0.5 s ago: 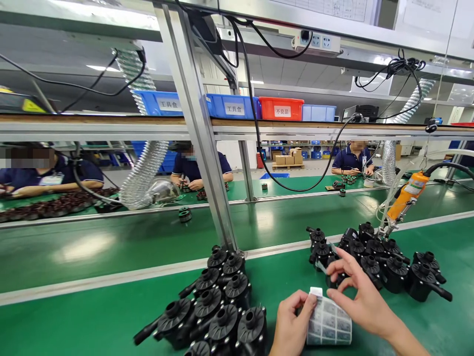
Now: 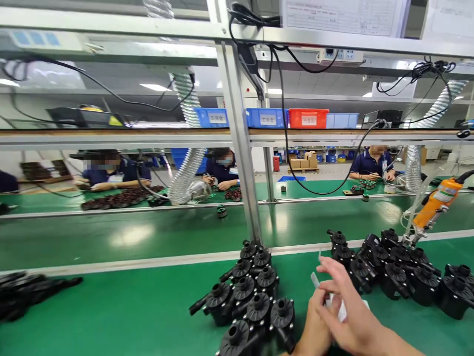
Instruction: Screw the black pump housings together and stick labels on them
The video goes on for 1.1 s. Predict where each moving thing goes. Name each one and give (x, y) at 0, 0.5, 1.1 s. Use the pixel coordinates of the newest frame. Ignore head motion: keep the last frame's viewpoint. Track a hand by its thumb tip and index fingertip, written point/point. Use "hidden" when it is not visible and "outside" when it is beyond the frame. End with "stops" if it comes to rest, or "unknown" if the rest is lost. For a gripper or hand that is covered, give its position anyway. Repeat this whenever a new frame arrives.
black pump housing: (282, 319) (303, 290) (321, 282)
small silver label: (315, 280) (306, 260) (332, 253)
small silver label: (320, 256) (325, 226) (351, 226)
left hand: (339, 297)/(339, 290) (337, 291)/(330, 287) (333, 293)/(312, 267)
right hand: (325, 306)/(322, 266) (312, 267)/(325, 233) (338, 254)/(349, 232)

